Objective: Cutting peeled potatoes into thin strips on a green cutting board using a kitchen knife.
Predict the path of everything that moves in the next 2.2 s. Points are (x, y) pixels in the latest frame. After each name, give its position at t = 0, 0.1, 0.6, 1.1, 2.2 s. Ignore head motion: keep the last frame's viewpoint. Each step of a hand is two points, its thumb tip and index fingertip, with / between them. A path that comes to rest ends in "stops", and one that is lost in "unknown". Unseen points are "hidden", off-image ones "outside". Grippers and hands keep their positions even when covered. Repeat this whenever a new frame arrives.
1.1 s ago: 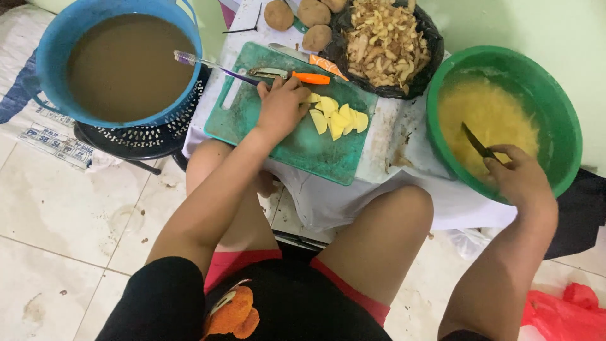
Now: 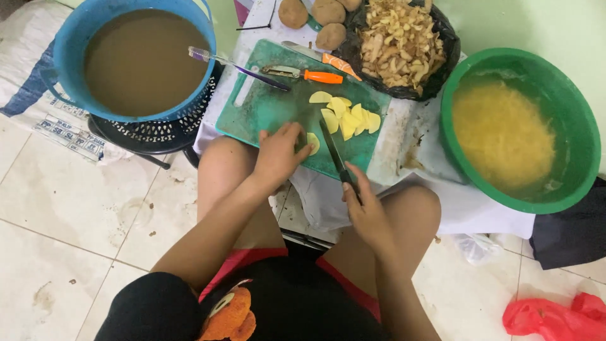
black-handled kitchen knife: (336, 156) (332, 161) (328, 164) (327, 170) (325, 169)
left hand: (312, 147)/(302, 140) (308, 157)/(303, 143) (315, 143)/(313, 143) (311, 152)/(315, 145) (312, 150)/(313, 140)
right hand: (347, 184)/(344, 164) (340, 187)/(337, 167) (334, 186)/(333, 166) (333, 192)/(329, 169) (331, 189)/(326, 166)

